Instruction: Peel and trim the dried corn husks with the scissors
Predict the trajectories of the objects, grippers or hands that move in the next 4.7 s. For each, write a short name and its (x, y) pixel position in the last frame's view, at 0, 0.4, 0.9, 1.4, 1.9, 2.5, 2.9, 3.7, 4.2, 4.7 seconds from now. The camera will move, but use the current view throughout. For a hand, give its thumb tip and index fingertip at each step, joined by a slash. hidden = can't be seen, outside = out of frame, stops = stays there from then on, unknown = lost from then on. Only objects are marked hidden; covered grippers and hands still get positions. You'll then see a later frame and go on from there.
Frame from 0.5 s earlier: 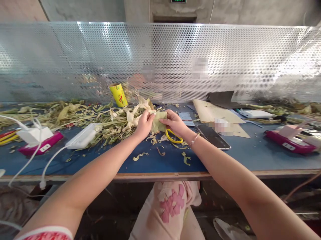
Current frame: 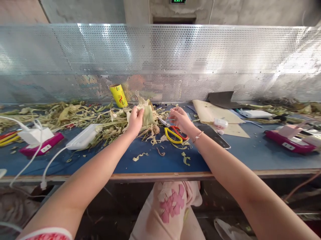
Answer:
pale green dried corn husk: (147, 116) (158, 123) (158, 121) (158, 123) (159, 129) (154, 128) (160, 116) (159, 122) (160, 122) (159, 125)
left hand: (143, 109)/(140, 113) (155, 117)/(151, 121) (154, 114)/(148, 119) (155, 116)/(149, 120) (158, 118)/(158, 122) (149, 114)/(149, 121) (143, 113)/(138, 111) (158, 122)/(155, 120) stops
right hand: (170, 110)/(173, 112) (157, 123)/(155, 120) (162, 117)/(168, 118) (161, 119)/(164, 118) (158, 124)/(158, 123) (158, 124)/(156, 128) (167, 111)/(169, 113) (162, 120)/(160, 118) (164, 117)/(162, 123) (162, 120)/(160, 123)

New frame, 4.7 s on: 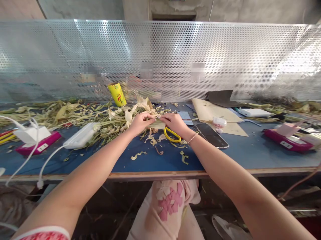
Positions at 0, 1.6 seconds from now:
right hand: (161, 119)/(158, 122) (171, 132)/(171, 128)

